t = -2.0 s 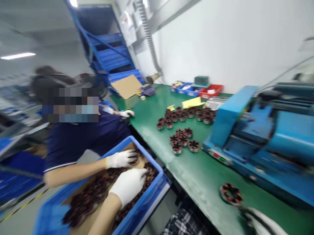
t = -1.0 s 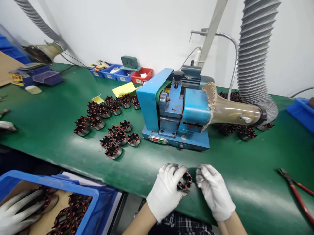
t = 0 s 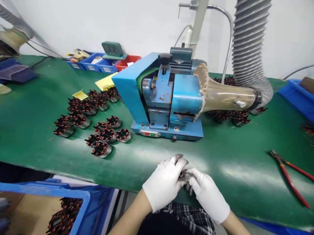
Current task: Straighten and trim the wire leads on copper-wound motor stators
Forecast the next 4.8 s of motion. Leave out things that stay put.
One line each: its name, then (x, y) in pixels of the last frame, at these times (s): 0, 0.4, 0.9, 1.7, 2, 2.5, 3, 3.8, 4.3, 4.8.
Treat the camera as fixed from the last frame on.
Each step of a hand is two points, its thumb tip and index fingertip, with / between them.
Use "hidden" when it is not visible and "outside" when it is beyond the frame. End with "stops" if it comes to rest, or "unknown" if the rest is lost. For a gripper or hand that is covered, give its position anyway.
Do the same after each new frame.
copper-wound motor stator: (183, 175) (180, 170) (182, 171) (180, 172) (180, 173) (181, 172) (180, 172) (184, 177) (189, 178) (186, 173)
left hand: (182, 177)/(188, 166) (185, 176)/(188, 175) (184, 174)/(186, 173) (184, 175)/(187, 174) (184, 176)/(188, 174) (184, 175)/(188, 175) (182, 178)/(188, 173) (189, 187)/(187, 171) (194, 197)/(202, 192) (193, 192)/(195, 182)
right hand: (189, 175)/(186, 179) (195, 167)/(197, 177) (195, 174)/(191, 164) (220, 166)/(221, 164) (202, 174)/(199, 166) (209, 166)/(207, 168) (194, 174)/(187, 177) (203, 175)/(194, 180) (206, 173)/(202, 185) (201, 174)/(199, 183)

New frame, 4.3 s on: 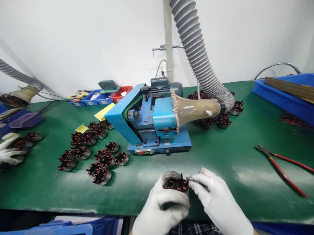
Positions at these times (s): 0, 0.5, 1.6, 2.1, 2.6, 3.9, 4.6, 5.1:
copper-wound motor stator: (177, 186) (174, 183) (179, 189) (185, 189) (187, 192) (196, 166) (203, 143) (207, 129)
copper-wound motor stator: (102, 177) (102, 177) (102, 177) (102, 177) (102, 177) (102, 177) (102, 180) (177, 182)
red-handled cutting pliers: (274, 159) (274, 159) (274, 159) (263, 160) (214, 211) (295, 148) (264, 151) (247, 153)
left hand: (185, 205)/(188, 197) (184, 200)/(182, 189) (185, 204)/(185, 176) (189, 188)/(192, 191) (189, 190)/(193, 190) (196, 182)/(198, 166) (104, 185)/(101, 180) (172, 205)/(164, 174)
right hand: (191, 179)/(191, 192) (189, 181)/(189, 191) (240, 159)/(238, 161) (255, 162)/(260, 163) (210, 217)/(208, 216) (274, 142)/(278, 147) unknown

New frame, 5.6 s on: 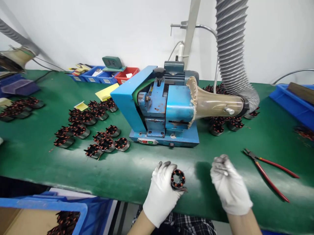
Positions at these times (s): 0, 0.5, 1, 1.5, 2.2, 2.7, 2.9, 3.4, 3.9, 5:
copper-wound motor stator: (178, 179) (177, 179) (181, 182) (182, 188) (181, 180) (181, 180) (181, 180) (176, 182) (181, 196) (182, 182)
left hand: (180, 186)/(177, 169) (180, 188)/(172, 170) (188, 192)/(191, 164) (183, 205)/(190, 165) (185, 188)/(188, 187) (184, 187)/(188, 187) (183, 187)/(188, 187) (177, 198)/(179, 172) (183, 201)/(188, 183) (182, 196)/(193, 192)
right hand: (218, 162)/(217, 163) (197, 176)/(196, 181) (189, 185)/(182, 171) (186, 194)/(179, 175) (191, 179)/(196, 192) (200, 186)/(195, 180) (194, 185)/(189, 188) (196, 185)/(185, 180) (194, 188)/(199, 202) (197, 179)/(195, 188)

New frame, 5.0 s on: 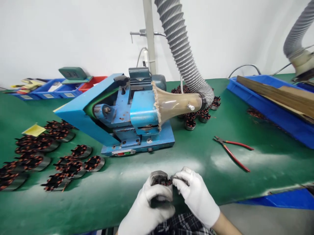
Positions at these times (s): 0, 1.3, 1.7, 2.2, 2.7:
copper-wound motor stator: (161, 186) (173, 183) (174, 184) (173, 184) (168, 181)
red-handled cutting pliers: (226, 144) (215, 184) (194, 199) (194, 200) (192, 198)
left hand: (164, 200)/(172, 193) (174, 184)/(178, 185) (174, 185)/(178, 186) (173, 185)/(178, 185) (169, 182)/(173, 180)
right hand: (175, 178)/(175, 187) (211, 186)/(208, 183) (191, 207)/(188, 206) (192, 210)/(188, 206) (188, 208)/(184, 212)

